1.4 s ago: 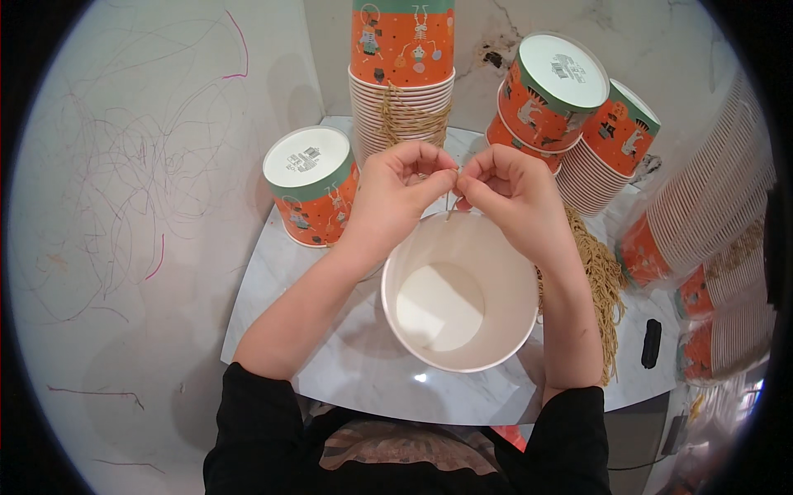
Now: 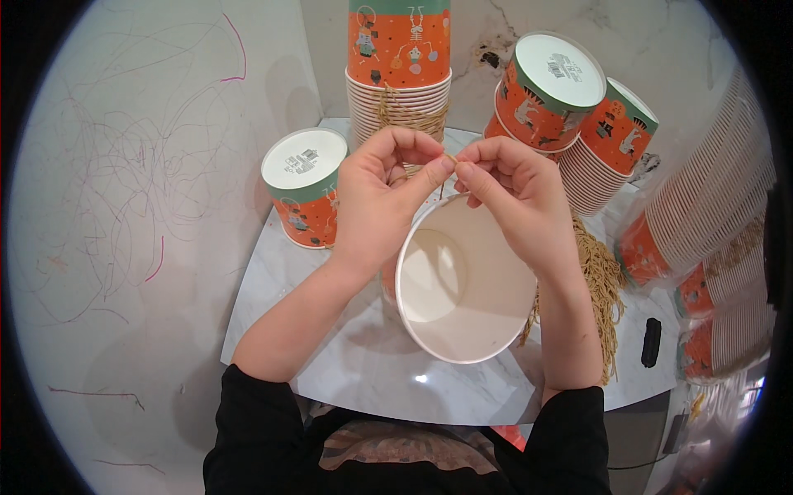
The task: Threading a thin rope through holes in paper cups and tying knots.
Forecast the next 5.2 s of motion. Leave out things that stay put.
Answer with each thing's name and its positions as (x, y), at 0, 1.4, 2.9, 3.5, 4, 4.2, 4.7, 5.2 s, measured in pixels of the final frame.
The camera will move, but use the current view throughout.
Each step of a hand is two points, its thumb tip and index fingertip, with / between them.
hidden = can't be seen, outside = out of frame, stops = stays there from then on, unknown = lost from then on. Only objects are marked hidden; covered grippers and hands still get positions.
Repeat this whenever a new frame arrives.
orange and green Halloween paper cup: (458, 280) (457, 285) (439, 311) (409, 309) (407, 302) (405, 298) (396, 292) (400, 321)
thin tan rope: (444, 181) (427, 191) (464, 226) (441, 257) (430, 245) (413, 226) (400, 225) (434, 252)
left hand: (445, 157)/(436, 152) (419, 154)/(409, 152) (435, 167)/(426, 171) (450, 175)/(399, 202) (452, 172)/(401, 201) (415, 135)/(369, 182) (375, 109)/(339, 170) (492, 293)/(445, 258)
right hand: (462, 169)/(458, 165) (455, 199)/(459, 190) (457, 193)/(449, 204) (442, 242)/(444, 244) (446, 254)/(453, 254) (458, 264)/(468, 258) (458, 264)/(465, 262) (484, 140)/(417, 187)

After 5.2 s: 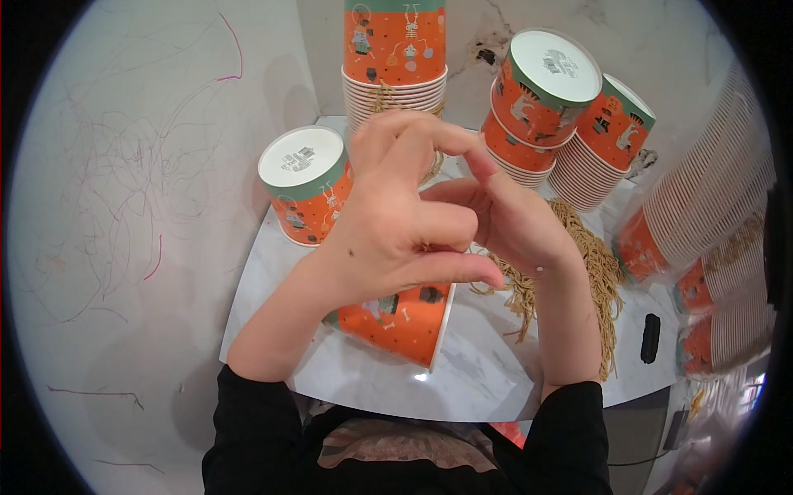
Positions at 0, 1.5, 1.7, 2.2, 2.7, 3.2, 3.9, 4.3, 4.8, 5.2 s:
orange and green Halloween paper cup: (394, 317) (407, 300) (399, 300) (410, 248) (420, 223) (431, 189) (461, 234) (462, 227) stops
thin tan rope: (428, 247) (457, 136) (506, 170) (415, 180) (419, 182) (486, 173) (518, 128) (481, 176) (476, 163) (475, 164)
left hand: (486, 287)/(438, 253) (463, 210)/(437, 211) (449, 197)/(439, 197) (384, 155)/(401, 140) (408, 158)/(440, 133) (434, 214)/(460, 196) (448, 205)/(447, 182) (438, 169)/(448, 153) (435, 173)/(459, 152) (436, 173)/(457, 148)
right hand: (476, 135)/(410, 183) (523, 132)/(502, 114) (547, 119)/(526, 103) (517, 131)/(515, 99) (442, 204)/(421, 193) (549, 135)/(540, 134) (547, 142)/(546, 129) (501, 174)/(505, 164) (504, 165)/(504, 154) (496, 169)/(498, 157)

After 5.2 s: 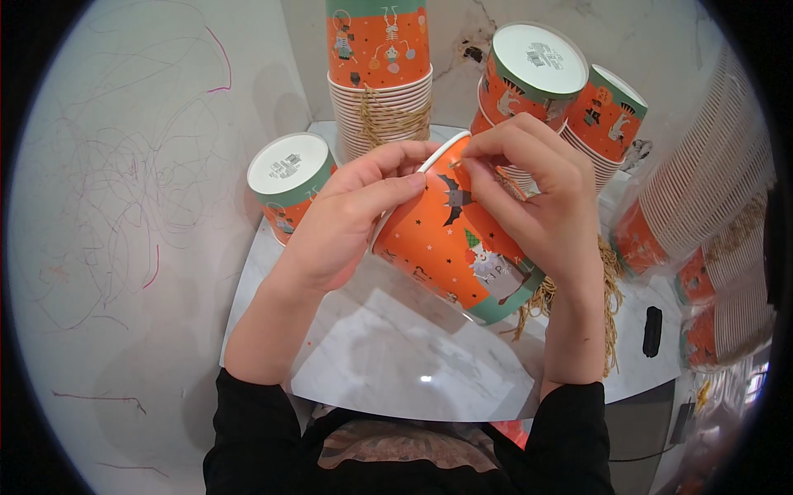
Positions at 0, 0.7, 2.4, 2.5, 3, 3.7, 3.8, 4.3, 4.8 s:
orange and green Halloween paper cup: (454, 230) (428, 247) (460, 285) (458, 287) (437, 308) (438, 295) (436, 295) (439, 298) (426, 297)
thin tan rope: (457, 163) (443, 172) (393, 201) (392, 203) (383, 212) (409, 206) (412, 211) (409, 192) (355, 251)
left hand: (418, 174)/(442, 148) (420, 179)/(434, 170) (417, 221)/(413, 174) (416, 229)/(412, 180) (386, 219)/(371, 212) (392, 212)/(385, 203) (401, 212)/(393, 204) (410, 209)/(402, 189) (409, 197)/(410, 193)
right hand: (479, 167)/(480, 155) (464, 180)/(461, 166) (450, 196)/(445, 185) (449, 197)/(445, 186) (417, 226)/(412, 214) (426, 203)/(427, 197) (423, 206)/(423, 201) (417, 192)/(417, 181) (414, 222)/(423, 201)

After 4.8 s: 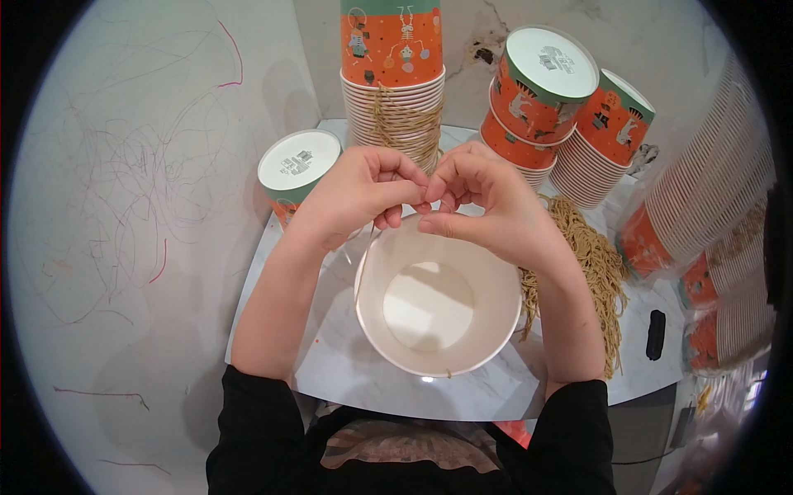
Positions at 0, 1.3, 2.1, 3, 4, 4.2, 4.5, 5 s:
orange and green Halloween paper cup: (437, 295) (430, 294) (437, 259) (434, 290) (436, 265) (439, 266) (438, 259) (442, 266)
thin tan rope: (367, 247) (342, 253) (445, 165) (445, 178) stops
left hand: (422, 195)/(423, 191) (422, 197)/(430, 192) (438, 153)/(435, 144) (438, 158)/(432, 153) (431, 167)/(431, 171) (430, 164)/(428, 171) (421, 167)/(419, 176) (420, 194)/(420, 203)
right hand: (427, 220)/(436, 199) (430, 212)/(442, 205) (458, 160)/(454, 160) (453, 162)/(451, 162) (450, 166)/(443, 163) (448, 173)/(442, 165) (463, 172)/(456, 159) (465, 169)/(464, 166)

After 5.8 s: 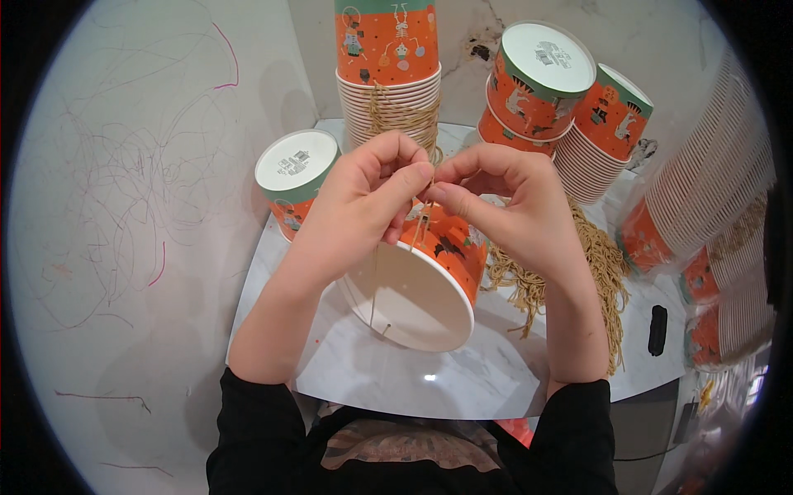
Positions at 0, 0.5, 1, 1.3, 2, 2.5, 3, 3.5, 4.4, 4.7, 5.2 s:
orange and green Halloween paper cup: (415, 277) (420, 276) (417, 276) (419, 274) (409, 279) (413, 274) (411, 271) (428, 203) (497, 69) (517, 63) (456, 106)
thin tan rope: (421, 217) (428, 219) (434, 214) (431, 209) (394, 166) (389, 166) (418, 191) (364, 151) (432, 145) (434, 156) (425, 229)
left hand: (429, 162)/(425, 179) (434, 176)/(432, 181) (429, 186)/(421, 168) (423, 180)/(403, 163) (327, 119)/(315, 114) (325, 118)/(327, 122) (422, 232)/(420, 165) (401, 164)/(390, 105) (452, 267)/(469, 255) (365, 349)/(416, 290) (289, 86)/(292, 57)
right hand: (441, 188)/(441, 182) (443, 190)/(445, 183) (445, 196)/(449, 190) (445, 208)/(449, 200) (441, 214)/(444, 210) (433, 211)/(439, 210) (442, 205)/(444, 203) (486, 159)/(505, 180) (564, 94)/(569, 70) (574, 99)/(602, 61) (534, 168)/(555, 52)

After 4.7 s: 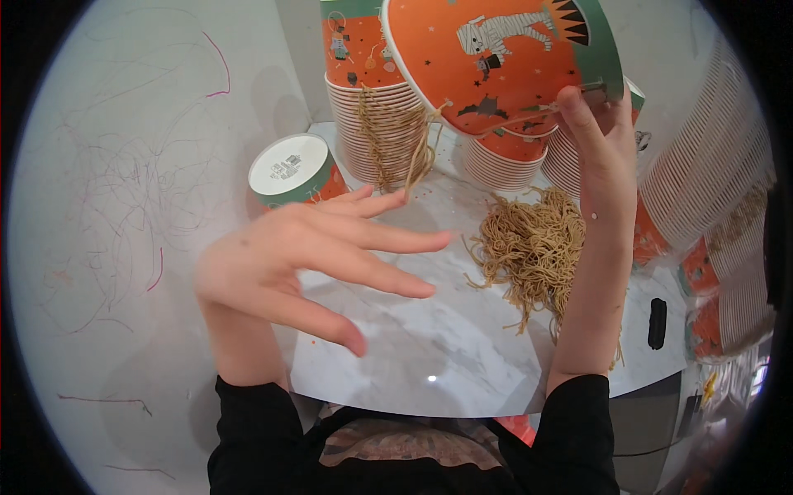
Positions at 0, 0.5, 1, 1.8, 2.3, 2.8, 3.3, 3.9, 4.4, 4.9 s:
orange and green Halloween paper cup: (502, 59) (440, 105) (376, 125) (341, 111) (284, 136) (277, 146) (295, 168) (302, 179) (303, 181) (293, 178)
thin tan rope: (419, 155) (413, 227) (394, 244) (324, 241) (343, 213) (350, 173) (344, 208) (343, 228) (342, 236) (336, 222)
orange and green Halloween paper cup: (296, 174) (296, 174) (296, 174) (296, 174) (296, 174) (296, 174) (296, 174) (296, 174) (317, 233) (301, 232)
left hand: (356, 346)/(406, 287) (275, 93)/(280, 64) (388, 169)/(291, 55) (189, 138)/(259, 86) (243, 180)/(228, 129) (255, 177)/(230, 142) (273, 189)/(252, 157) (285, 207)/(265, 168) (306, 227)/(267, 170) (304, 218)/(255, 170)
right hand: (559, 92)/(589, 54) (518, 163)/(539, 47) (502, 105)/(473, 76) (444, 128)/(386, 169) (395, 210)/(414, 193) (363, 174)/(373, 165) (361, 198)/(368, 194) (364, 216)/(367, 211) (370, 217)/(356, 183) (380, 181)/(377, 166)

